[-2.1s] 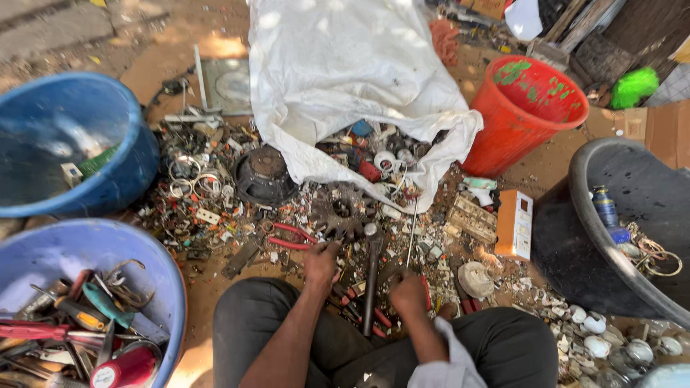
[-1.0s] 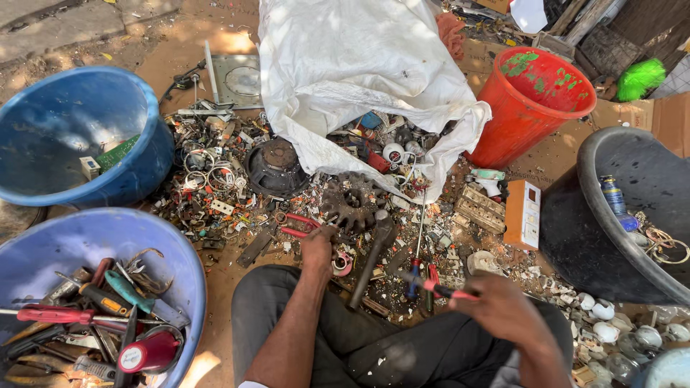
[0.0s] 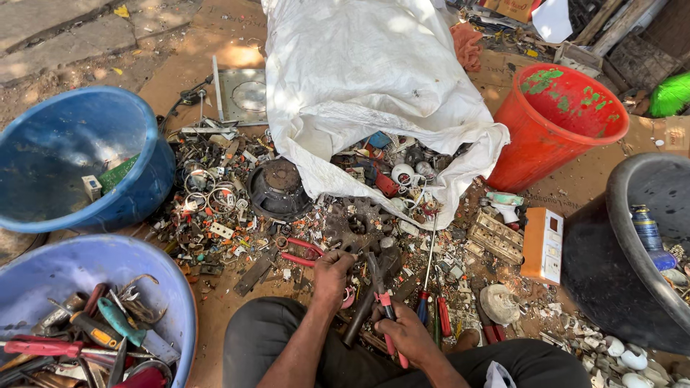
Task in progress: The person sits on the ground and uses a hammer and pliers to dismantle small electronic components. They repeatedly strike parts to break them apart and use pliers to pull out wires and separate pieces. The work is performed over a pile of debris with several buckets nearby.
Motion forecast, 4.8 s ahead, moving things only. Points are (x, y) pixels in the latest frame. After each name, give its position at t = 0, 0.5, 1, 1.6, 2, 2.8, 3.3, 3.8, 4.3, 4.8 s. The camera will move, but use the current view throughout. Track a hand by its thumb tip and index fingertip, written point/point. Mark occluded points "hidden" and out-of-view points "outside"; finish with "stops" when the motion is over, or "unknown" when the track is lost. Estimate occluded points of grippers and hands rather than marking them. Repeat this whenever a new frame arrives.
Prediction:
large pliers with pink-red handles: (385, 304) (381, 301) (383, 301) (388, 301) (383, 305) (381, 304) (383, 301) (485, 211) (510, 199) (401, 318)
left hand: (353, 259)/(353, 262) (356, 260)/(355, 266) (358, 255)/(363, 266) (353, 256)/(361, 261) (358, 259)/(363, 268) (350, 255)/(356, 266) (347, 257)/(354, 265) (348, 250)/(352, 257) (357, 252)/(362, 250) (348, 259)/(353, 265)
right hand: (378, 325)/(378, 321) (376, 324)/(377, 321) (371, 309)/(372, 310) (377, 313)/(380, 311) (374, 316)/(372, 315) (371, 318)/(371, 318) (377, 315)/(378, 312) (479, 212)/(477, 236) (502, 207)/(499, 200) (396, 339)/(387, 335)

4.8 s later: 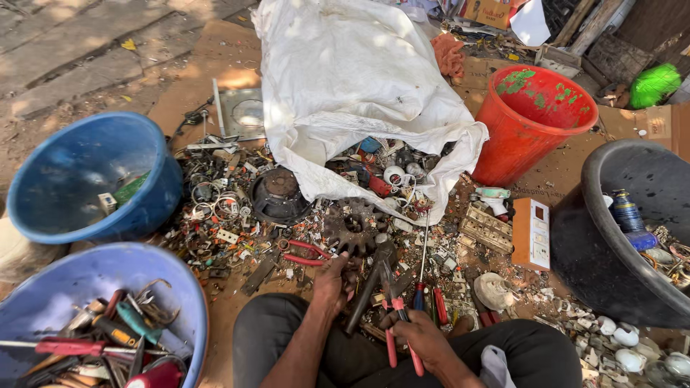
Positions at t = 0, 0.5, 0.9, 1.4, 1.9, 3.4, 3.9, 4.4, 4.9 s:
large pliers with pink-red handles: (397, 307) (384, 307) (382, 303) (380, 299) (371, 306) (375, 297) (386, 296) (368, 307) (370, 302)
small electronic component: (349, 259) (360, 265) (358, 264) (361, 261) (356, 266) (358, 259) (331, 255) (341, 262) (347, 260)
left hand: (345, 255)/(350, 261) (354, 266)/(356, 265) (355, 264)/(356, 261) (359, 261)/(362, 261) (350, 258)/(356, 264) (354, 258)/(359, 265) (321, 246)/(330, 251) (321, 244)/(330, 247) (336, 251)/(344, 250)
right hand: (393, 327)/(384, 324) (382, 327)/(377, 327) (380, 318)/(383, 325) (368, 307)/(377, 315) (365, 312)/(368, 329) (366, 308)/(373, 308) (377, 306)/(383, 306) (360, 324)/(362, 320) (366, 318)/(371, 318)

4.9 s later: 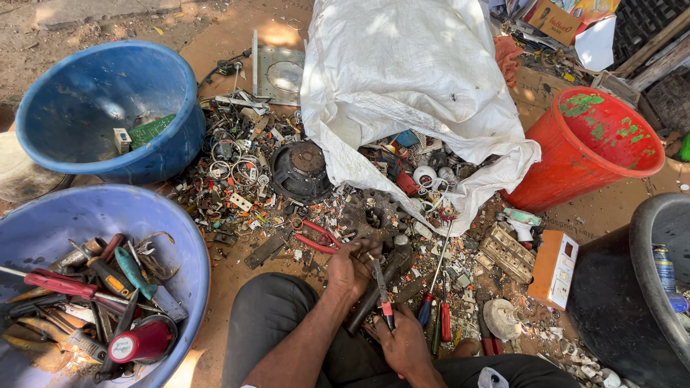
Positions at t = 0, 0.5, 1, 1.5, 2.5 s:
small electronic component: (368, 254) (379, 253) (376, 253) (383, 254) (365, 256)
left hand: (358, 242)/(366, 243) (375, 250)/(382, 254) (369, 250)/(381, 256) (380, 252)/(384, 255) (346, 237)/(377, 247)
right hand: (378, 320)/(382, 320) (381, 311)/(383, 314) (378, 311)/(380, 327) (378, 308)/(382, 316) (380, 315)/(384, 306)

